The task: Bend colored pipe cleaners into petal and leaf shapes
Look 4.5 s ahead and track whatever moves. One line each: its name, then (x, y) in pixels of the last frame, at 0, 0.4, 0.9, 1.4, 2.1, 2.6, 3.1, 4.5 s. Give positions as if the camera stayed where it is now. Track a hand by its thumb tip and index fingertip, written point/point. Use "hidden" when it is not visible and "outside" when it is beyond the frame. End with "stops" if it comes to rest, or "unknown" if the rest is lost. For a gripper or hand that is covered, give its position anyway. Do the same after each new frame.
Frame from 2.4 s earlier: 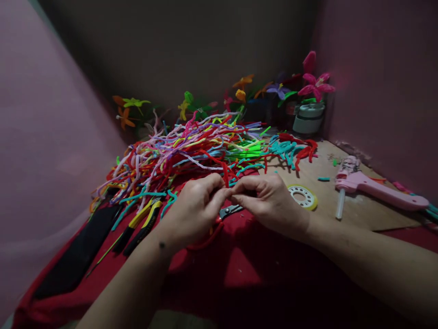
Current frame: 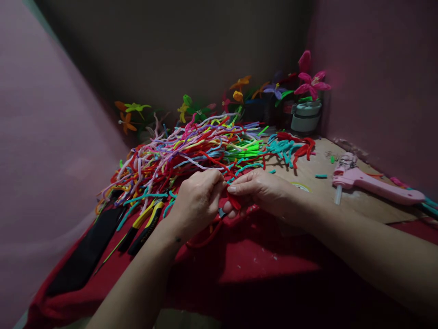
red pipe cleaner: (232, 198) (233, 198) (232, 181) (230, 178) (226, 183) (228, 176) (228, 180) (216, 161)
left hand: (224, 185)/(223, 190) (225, 185)/(226, 190) (204, 174)/(209, 173) (163, 150)/(156, 149) (222, 187)/(225, 190) (222, 181)/(226, 181) (223, 190)/(228, 191) (233, 177)/(231, 173)
right hand: (229, 192)/(228, 202) (228, 194)/(225, 199) (229, 187)/(235, 193) (229, 183)/(232, 188) (229, 186)/(232, 190) (232, 180)/(228, 179) (230, 185)/(233, 190) (228, 180)/(232, 187)

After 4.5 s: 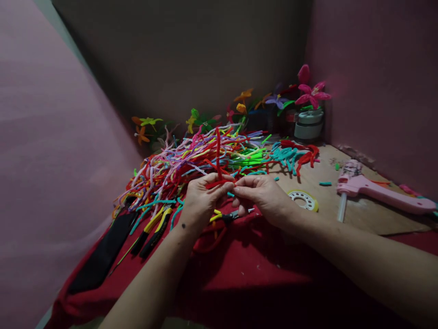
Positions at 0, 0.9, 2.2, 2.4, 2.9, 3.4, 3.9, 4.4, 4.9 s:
red pipe cleaner: (220, 170) (220, 176) (226, 178) (226, 179) (231, 174) (219, 166) (218, 166) (220, 167) (225, 169)
left hand: (236, 185)/(234, 181) (220, 173)/(218, 170) (235, 181)/(234, 181) (236, 183)/(233, 182) (241, 188)/(239, 188) (233, 183)/(231, 183) (234, 179)/(229, 183) (229, 176)/(223, 184) (232, 179)/(228, 188)
right hand: (231, 188)/(235, 195) (253, 158)/(255, 161) (239, 178)/(240, 181) (235, 183)/(241, 189) (238, 194)/(240, 202) (233, 196)/(234, 201) (231, 192)/(236, 198) (231, 192)/(239, 197) (233, 190)/(234, 195)

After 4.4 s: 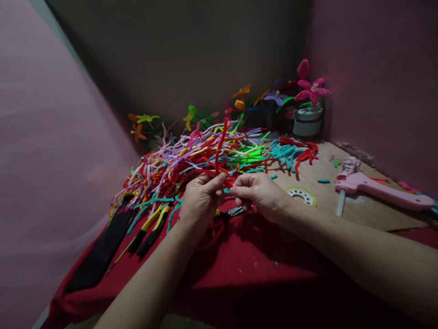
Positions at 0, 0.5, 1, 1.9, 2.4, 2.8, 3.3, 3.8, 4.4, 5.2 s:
red pipe cleaner: (218, 164) (222, 167) (224, 167) (222, 174) (218, 168) (214, 176) (222, 169) (224, 170) (225, 169) (235, 173)
left hand: (227, 174)/(220, 182) (229, 176)/(225, 186) (230, 180)/(224, 189) (221, 172)/(225, 184) (233, 180)/(228, 183) (204, 163)/(202, 165) (230, 181)/(229, 186) (230, 183)/(230, 188) (230, 186)/(226, 183) (227, 197)/(230, 198)
right hand: (229, 190)/(237, 195) (230, 188)/(231, 193) (232, 190)/(230, 190) (232, 197)/(235, 200) (231, 194)/(235, 198) (232, 195)/(236, 197) (232, 187)/(237, 193) (232, 189)/(231, 193) (234, 188)/(234, 191) (234, 199)/(236, 203)

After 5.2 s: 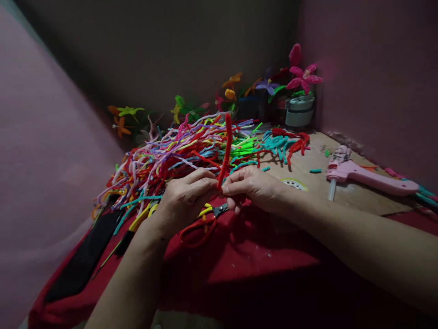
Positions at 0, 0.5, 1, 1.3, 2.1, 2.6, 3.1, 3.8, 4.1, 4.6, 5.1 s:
red pipe cleaner: (224, 166) (213, 191) (213, 184) (222, 176) (222, 179) (220, 181) (215, 189) (218, 182) (216, 171) (215, 192) (221, 159)
left hand: (217, 192)/(221, 193) (221, 188)/(210, 196) (214, 186)/(218, 178) (217, 188)/(214, 190) (214, 185)/(220, 186) (207, 187)/(209, 191) (210, 191)/(210, 196) (215, 184)/(219, 186) (206, 178)/(210, 174) (219, 181)/(215, 182) (220, 190)/(221, 183)
right hand: (225, 193)/(226, 198) (226, 191)/(225, 198) (222, 181)/(221, 188) (222, 192)/(224, 200) (223, 185)/(226, 195) (228, 164)/(227, 179) (222, 193)/(217, 195) (219, 193)/(231, 198) (221, 184)/(230, 188) (221, 178)/(228, 188) (229, 163)/(229, 170)

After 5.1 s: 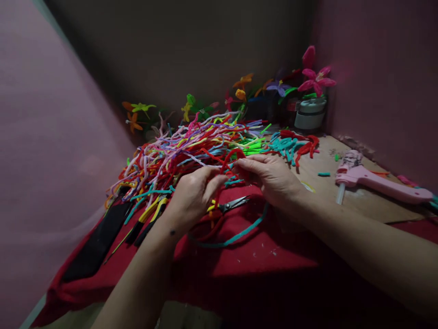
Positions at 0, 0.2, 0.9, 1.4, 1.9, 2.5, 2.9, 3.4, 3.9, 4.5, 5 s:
red pipe cleaner: (231, 157) (238, 143) (231, 145) (243, 172) (244, 183) (236, 174) (228, 175) (236, 182) (242, 168) (236, 165) (234, 170)
long teal pipe cleaner: (233, 240) (242, 230) (198, 165) (177, 167) stops
left hand: (230, 187)/(229, 181) (235, 233)/(235, 231) (213, 137)/(217, 138) (244, 154)/(239, 158) (237, 156)/(236, 162) (234, 161)/(233, 168) (227, 165)/(228, 171) (222, 160)/(221, 165) (243, 192)/(252, 194) (232, 174)/(236, 174) (228, 180)/(234, 182)
right hand: (239, 161)/(238, 169) (250, 148)/(246, 152) (244, 152)/(240, 164) (240, 161)/(232, 173) (234, 168)/(233, 179) (236, 176)/(239, 187) (230, 180)/(235, 190) (228, 176)/(231, 183) (236, 172)/(240, 171) (233, 173)/(237, 178) (235, 176)/(241, 183)

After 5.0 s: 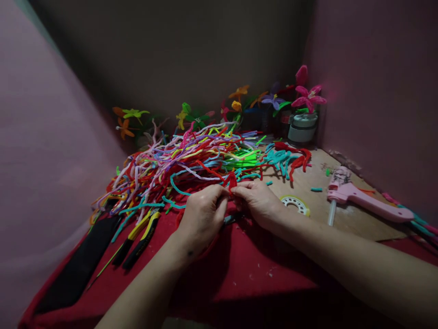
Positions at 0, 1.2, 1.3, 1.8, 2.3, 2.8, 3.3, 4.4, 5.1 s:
left hand: (225, 198)/(231, 199) (227, 198)/(231, 201) (229, 197)/(232, 201) (224, 199)/(227, 191) (228, 201)/(229, 196) (224, 195)/(227, 195) (228, 199)/(227, 201) (225, 206)/(224, 212) (226, 190)/(223, 188)
right hand: (232, 192)/(238, 201) (236, 190)/(230, 200) (235, 191)/(226, 197) (231, 194)/(220, 191) (234, 197)/(223, 198) (233, 187)/(233, 187) (229, 196)/(228, 195) (234, 187)/(233, 190) (232, 189)/(228, 193)

